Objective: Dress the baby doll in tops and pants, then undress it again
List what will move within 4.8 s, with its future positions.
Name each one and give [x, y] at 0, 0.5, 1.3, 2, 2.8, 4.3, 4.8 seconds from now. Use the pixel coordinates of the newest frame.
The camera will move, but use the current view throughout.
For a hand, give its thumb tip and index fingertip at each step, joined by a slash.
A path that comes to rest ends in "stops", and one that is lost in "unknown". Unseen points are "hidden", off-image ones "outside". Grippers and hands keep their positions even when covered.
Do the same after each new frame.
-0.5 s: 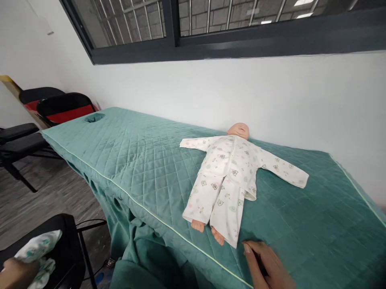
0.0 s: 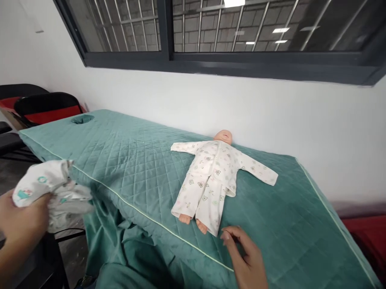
white baby garment with teal print: hidden [212, 195] [277, 203] [285, 210] stops
right hand: [225, 233]/[220, 233] [225, 208]/[220, 164] [275, 215]/[279, 194] [224, 148]/[222, 144] [222, 147]/[221, 145] [222, 156]/[219, 150] [222, 156]/[221, 150]

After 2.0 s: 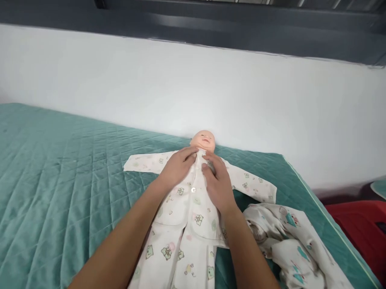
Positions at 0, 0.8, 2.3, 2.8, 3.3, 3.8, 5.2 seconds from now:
left hand: [196, 155]/[202, 151] [193, 155]/[203, 152] [198, 170]/[201, 169] [198, 173]/[199, 169] [198, 171]/[201, 169] [195, 169]/[198, 170] [194, 195]/[195, 193]
right hand: [205, 165]/[202, 157] [202, 165]/[200, 158] [203, 181]/[198, 171] [203, 182]/[200, 171] [204, 182]/[202, 171] [204, 182]/[202, 172] [195, 191]/[200, 188]

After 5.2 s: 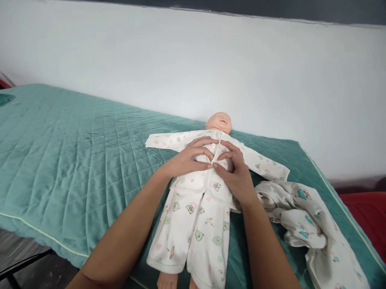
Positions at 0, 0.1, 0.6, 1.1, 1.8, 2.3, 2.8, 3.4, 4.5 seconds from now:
white printed button-up baby top: [211, 167] [211, 167] [212, 167] [211, 167] [230, 160] [238, 165] [239, 159] [248, 169] [244, 169]
left hand: [214, 165]/[215, 164] [215, 166]/[214, 165] [209, 162]/[217, 165] [214, 164]/[215, 164] [198, 145]/[197, 145] [173, 137]/[172, 136] [188, 141]/[196, 138] [176, 138]/[183, 133] [178, 140]/[181, 133]
right hand: [215, 163]/[219, 161] [215, 164]/[220, 161] [220, 159]/[221, 160] [215, 160]/[219, 163] [226, 153]/[231, 150] [244, 152]/[244, 153] [238, 155]/[240, 158] [266, 160]/[267, 160] [238, 148]/[237, 139]

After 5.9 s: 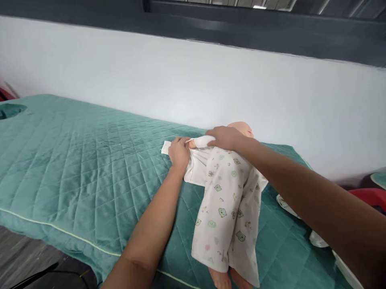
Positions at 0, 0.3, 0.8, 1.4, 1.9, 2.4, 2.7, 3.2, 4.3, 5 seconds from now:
baby doll: [241, 131] [245, 131] [232, 134] [224, 132] [231, 132] [226, 132] [225, 133] [213, 126] [214, 131] [217, 130]
white printed button-up baby top: [197, 167] [199, 166] [196, 175] [248, 170] [256, 172] [259, 177] [257, 177] [253, 175] [265, 175] [265, 175]
left hand: [185, 143]/[189, 139] [182, 147]/[183, 138] [194, 148]/[197, 143] [186, 147]/[189, 142] [209, 144]/[213, 142] [252, 161]/[253, 161] [249, 164]/[251, 160] [238, 152]/[240, 150] [245, 158]/[245, 152] [218, 140]/[215, 140]
right hand: [209, 143]/[208, 139] [212, 140]/[211, 136] [199, 147]/[199, 144] [245, 152]/[243, 146] [261, 160]/[255, 151] [259, 157]/[258, 156] [260, 157]/[258, 158] [266, 159]/[263, 159] [264, 161]/[262, 147] [237, 154]/[233, 146]

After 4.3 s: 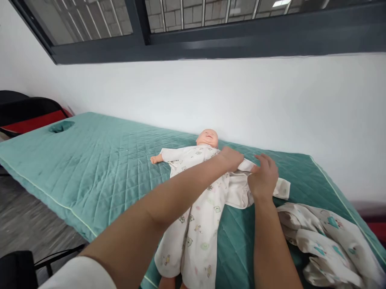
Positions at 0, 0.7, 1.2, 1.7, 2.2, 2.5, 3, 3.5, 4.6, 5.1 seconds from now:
white printed baby pants: [196, 221] [196, 221] [195, 199] [194, 199] [190, 211] [190, 220] [189, 224] [190, 227] [193, 222] [196, 208]
left hand: [236, 167]/[238, 161] [202, 148]/[202, 148] [206, 150]/[202, 154] [205, 146]/[203, 151] [204, 150]/[201, 158] [185, 164]/[184, 172] [186, 177]/[183, 173] [181, 178]/[183, 174] [184, 175]/[186, 170] [189, 167]/[191, 164]
right hand: [256, 171]/[255, 156] [223, 162]/[220, 154] [207, 166]/[216, 151] [206, 168]/[213, 152] [205, 170]/[208, 166] [208, 171]/[210, 172] [208, 173]/[210, 172] [209, 192]/[213, 199] [214, 192]/[218, 196] [212, 190]/[215, 181]

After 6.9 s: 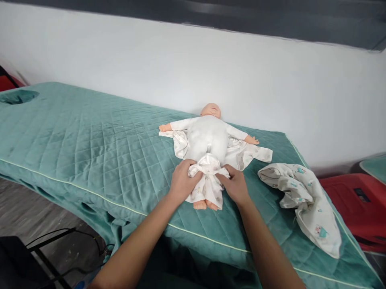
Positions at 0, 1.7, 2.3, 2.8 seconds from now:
white printed baby pants: [207, 180] outside hidden hidden

